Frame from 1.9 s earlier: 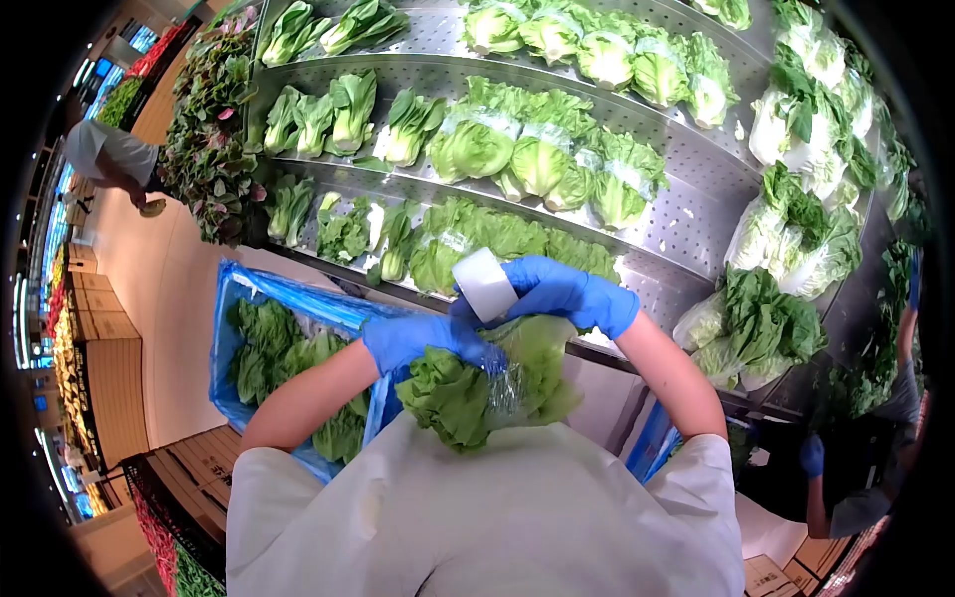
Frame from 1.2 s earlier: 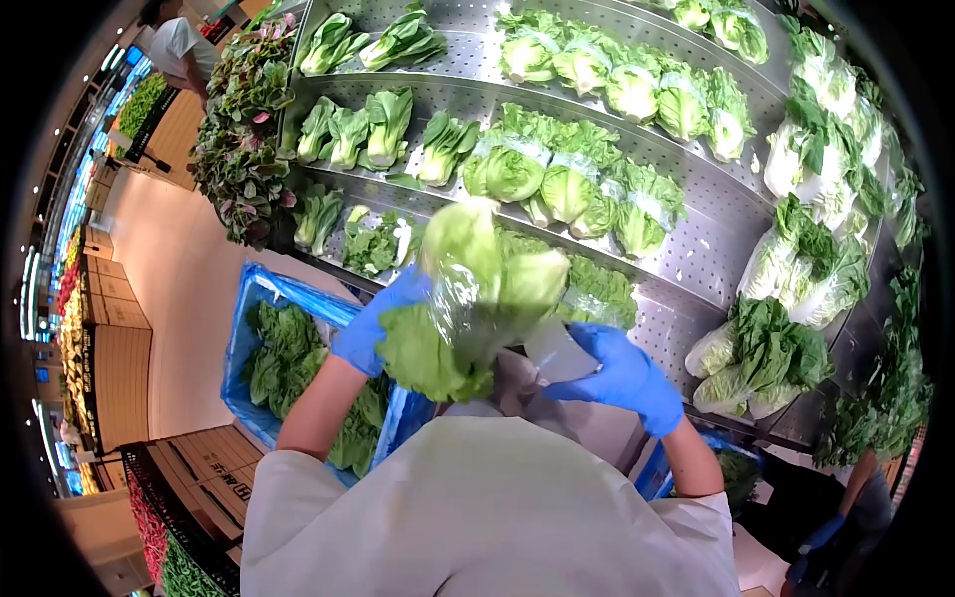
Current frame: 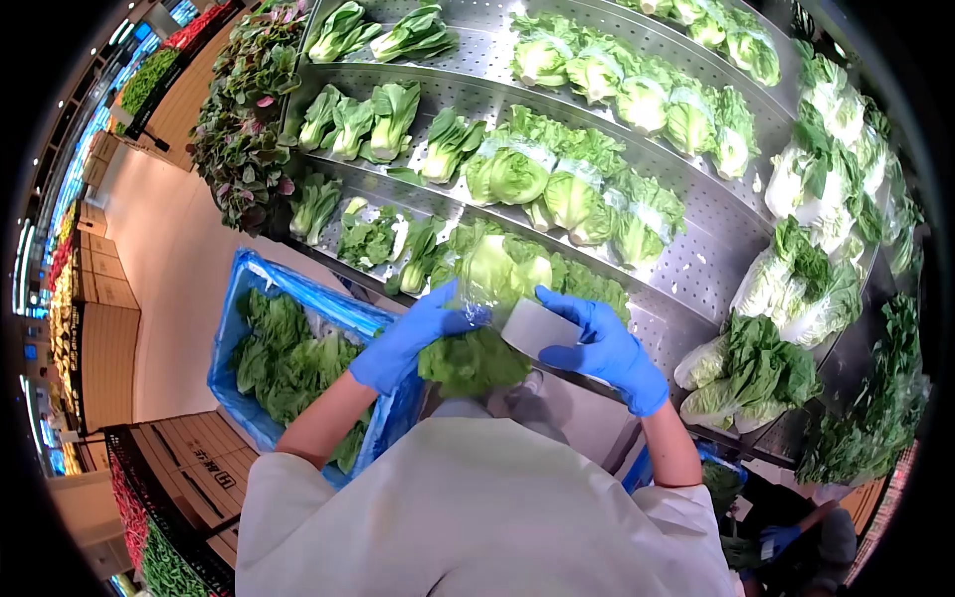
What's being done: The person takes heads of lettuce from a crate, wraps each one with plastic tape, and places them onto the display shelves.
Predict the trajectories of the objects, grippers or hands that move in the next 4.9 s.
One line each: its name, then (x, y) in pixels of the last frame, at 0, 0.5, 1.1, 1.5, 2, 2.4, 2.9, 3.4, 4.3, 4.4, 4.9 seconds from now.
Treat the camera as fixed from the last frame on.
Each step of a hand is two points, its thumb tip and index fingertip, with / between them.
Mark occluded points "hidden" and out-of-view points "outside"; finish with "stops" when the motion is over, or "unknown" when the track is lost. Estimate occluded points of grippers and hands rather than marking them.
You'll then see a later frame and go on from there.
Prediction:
roll of clear tape: (537, 330) (547, 341) (563, 333) (558, 326) (629, 323) (643, 264) (555, 322) (636, 332) (705, 341) (703, 339) (705, 332)
bundle of two lettuce heads: (485, 310) (502, 343) (500, 363) (506, 363) (490, 266) (516, 261) (509, 215) (620, 203) (796, 64) stops
left hand: (481, 315)/(492, 289) (499, 319)/(514, 308) (450, 316)/(492, 323) (476, 316)/(514, 332) (399, 225)/(464, 213) (480, 263)/(496, 219) (461, 231)/(500, 265) (616, 196)/(619, 192) (803, 74)/(780, 48) (801, 77)/(778, 53) (804, 48)/(786, 30)
right hand: (539, 355)/(534, 312) (542, 361)/(541, 336) (557, 344)/(561, 329) (550, 339)/(561, 338) (635, 294)/(631, 300) (682, 210)/(638, 226) (542, 265)/(512, 253) (656, 246)/(617, 228) (726, 310)/(706, 303) (724, 310)/(705, 302) (720, 299)/(701, 296)

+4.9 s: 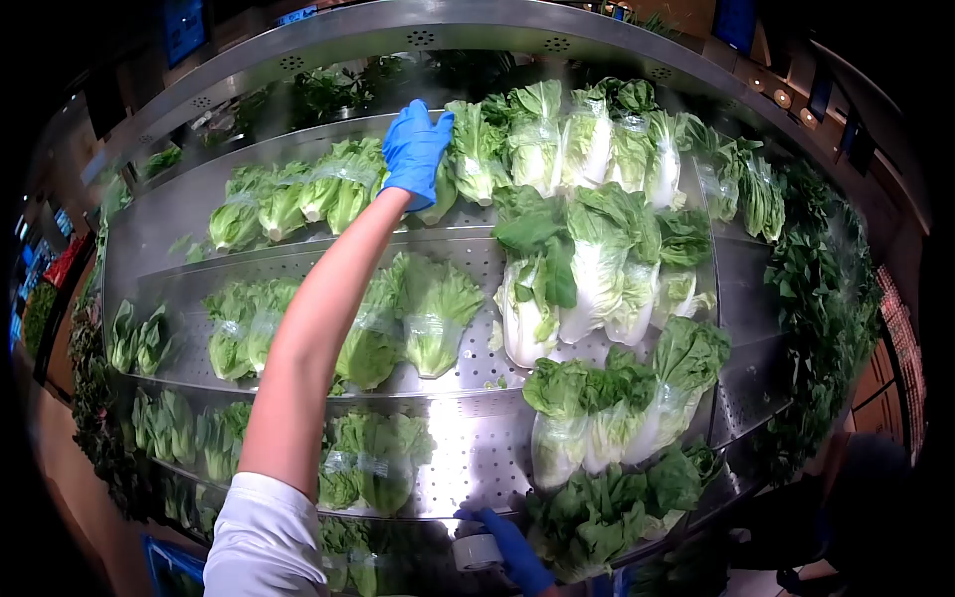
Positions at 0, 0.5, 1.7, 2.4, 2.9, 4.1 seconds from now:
roll of clear tape: (477, 552) outside outside outside outside outside
left hand: (453, 117)/(424, 115) (189, 524)/(185, 511) outside outside outside unknown
right hand: (482, 513)/(463, 515) outside outside outside outside outside

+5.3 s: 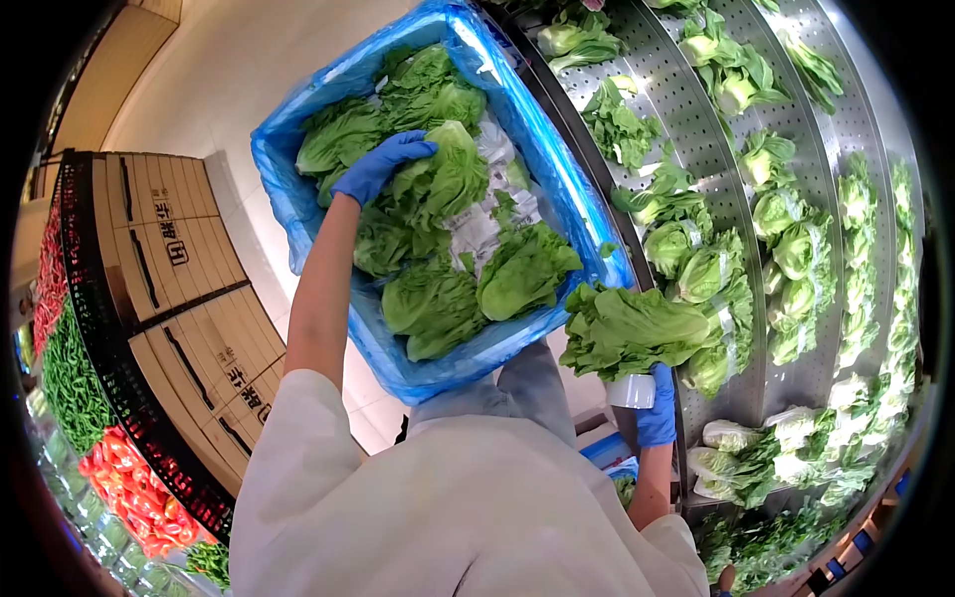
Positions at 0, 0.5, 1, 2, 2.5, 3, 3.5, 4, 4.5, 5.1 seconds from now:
roll of clear tape: (631, 391) (634, 390) (635, 386) (576, 271) (531, 317) (606, 317) (549, 352) (535, 379) (565, 394) (605, 413)
large green lettuce head: (634, 328) (640, 330) (640, 326) (411, 293) (475, 282) (452, 285) (463, 318) (511, 316) (526, 371) (550, 355)
ruffled green lettuce head: (440, 176) (407, 220) (389, 236) stops
green lettuce head: (525, 269) (525, 269) (525, 251) hidden hidden hidden hidden (511, 247) stops
left hand: (432, 149)/(438, 142) (455, 191)/(444, 154) (503, 299)/(495, 249) (383, 257)/(381, 216) (461, 258)/(470, 223) (465, 274)/(491, 251) (454, 324)/(476, 288) (497, 384)/(504, 283) (523, 407)/(538, 300) (522, 397)/(551, 288)
right hand: (659, 367)/(647, 347) (664, 367)/(652, 349) (664, 362)/(656, 346) (539, 237)/(553, 164) (512, 293)/(499, 269) (580, 278)/(571, 282) (511, 333)/(525, 267) (525, 347)/(549, 293) (555, 408)/(592, 298) (582, 387)/(593, 342)

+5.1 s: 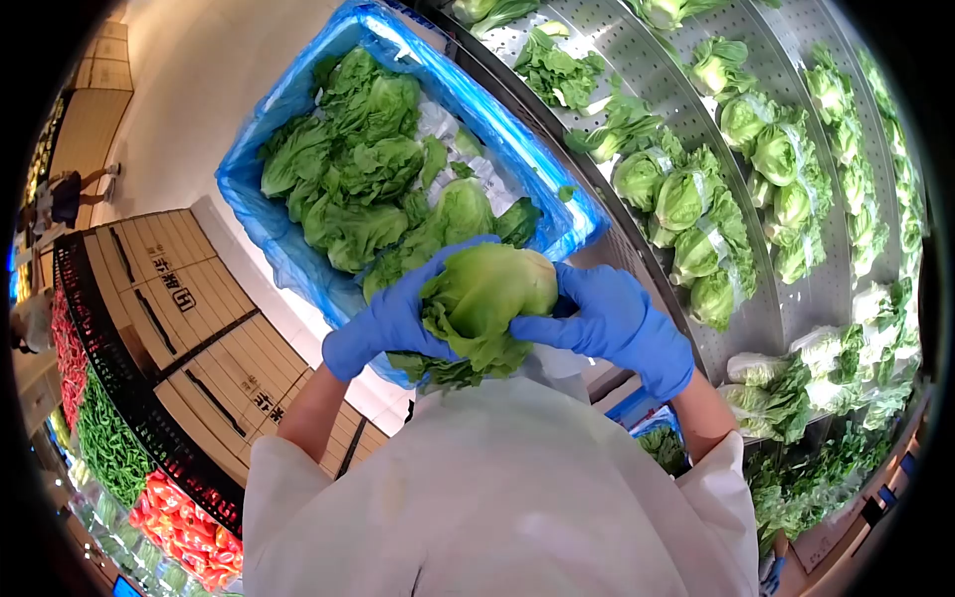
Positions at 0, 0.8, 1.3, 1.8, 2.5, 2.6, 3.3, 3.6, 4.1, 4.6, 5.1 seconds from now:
roll of clear tape: (555, 358) (566, 314) (571, 346) (481, 180) (503, 308) (529, 314) (645, 294) (672, 321) (645, 312) (653, 289) (698, 257)
large green lettuce head: (485, 306) (470, 279) (443, 320) (373, 334) (435, 256) (453, 256) (631, 376) (658, 423) (637, 386) (647, 372) (659, 340)
loose lettuce leaf: hidden (515, 320) (520, 359) (425, 194) hidden hidden hidden hidden hidden hidden hidden
left hand: (469, 354)/(478, 240) (454, 318)/(454, 226) (414, 359)/(451, 256) (349, 322)/(383, 304) (414, 263)/(428, 219) (447, 264)/(457, 224) (600, 412)/(622, 337) (617, 456)/(680, 368) (604, 421)/(645, 331) (626, 412)/(646, 313) (660, 382)/(651, 302)
right hand: (512, 332)/(535, 285) (523, 278)/(517, 266) (511, 327)/(522, 314) (430, 152)/(453, 144) (483, 259)/(479, 236) (517, 259)/(510, 254) (654, 316)/(667, 296) (710, 344)/(729, 299) (647, 307)/(653, 297) (693, 261)/(682, 237) (722, 275)/(714, 262)

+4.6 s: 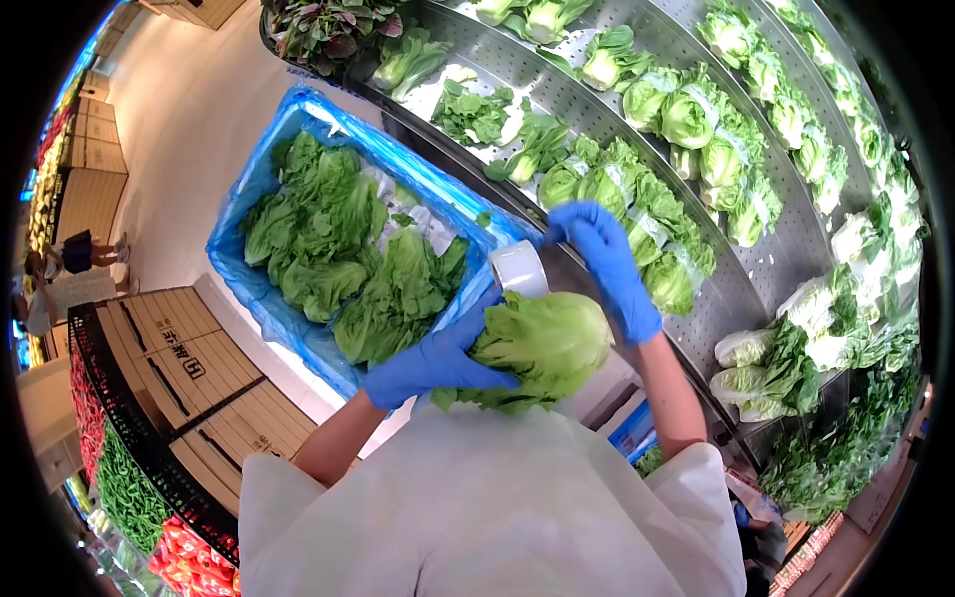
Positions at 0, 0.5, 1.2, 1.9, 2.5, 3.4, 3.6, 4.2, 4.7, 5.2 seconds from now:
roll of clear tape: (518, 270) (598, 238) (556, 296) (558, 291) (563, 284) (625, 341) (618, 346) (570, 345) (576, 318) (568, 307)
large green lettuce head: (534, 349) (541, 317) (505, 256) (500, 242) (507, 233) (473, 264) (475, 264) (492, 300) (483, 252) (471, 251)
left hand: (516, 389)/(526, 296) (542, 354)/(534, 286) (522, 292)/(477, 233) (512, 273)/(460, 229) (533, 268)/(467, 222) (466, 292)/(458, 229) (469, 292)/(451, 231) (470, 310)/(471, 218) (511, 318)/(515, 282) (481, 292)/(479, 276)
right hand: (559, 236)/(547, 218) (628, 247)/(620, 239) (557, 318)/(565, 286) (530, 316)/(559, 286) (529, 321)/(556, 287) (644, 342)/(643, 317) (629, 307)/(620, 285) (558, 278)/(546, 282) (599, 348)/(645, 262) (545, 340)/(583, 264)

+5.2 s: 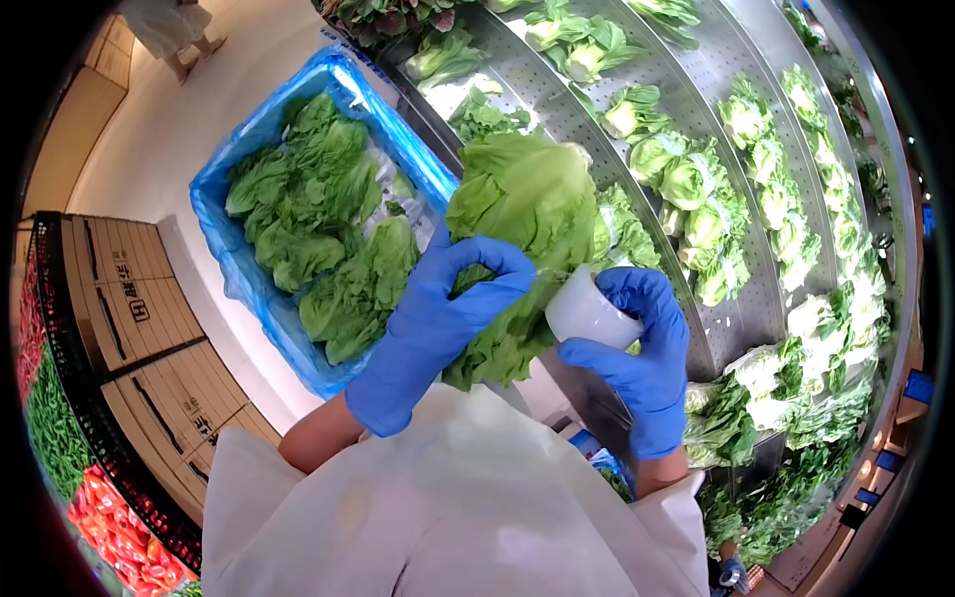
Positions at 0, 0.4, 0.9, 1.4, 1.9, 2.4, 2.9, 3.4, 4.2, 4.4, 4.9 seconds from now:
roll of clear tape: (592, 313) (627, 315) (616, 340) (539, 425) (547, 316) (608, 297) (585, 317) (585, 388) (551, 364) (562, 357) (593, 345)
large green lettuce head: (515, 246) (535, 238) (604, 223) (566, 344) (563, 395) (557, 400) (531, 409) (518, 317) (517, 337) (519, 327) (514, 314)
left hand: (515, 285)/(517, 271) (521, 269)/(521, 256) (558, 268)/(568, 254) (567, 345)/(567, 331) (568, 402)/(569, 395) (552, 417)/(558, 408) (528, 417)/(539, 409) (504, 323)/(500, 293) (511, 345)/(515, 298) (500, 336)/(507, 294) (507, 301)/(519, 286)
right hand: (568, 339)/(610, 281) (608, 341)/(629, 281) (627, 356)/(617, 326) (542, 415)/(517, 393) (574, 351)/(559, 313) (624, 300)/(598, 288) (602, 323)/(579, 307) (558, 444)/(576, 368) (538, 382)/(536, 352) (551, 374)/(547, 337) (600, 358)/(581, 329)

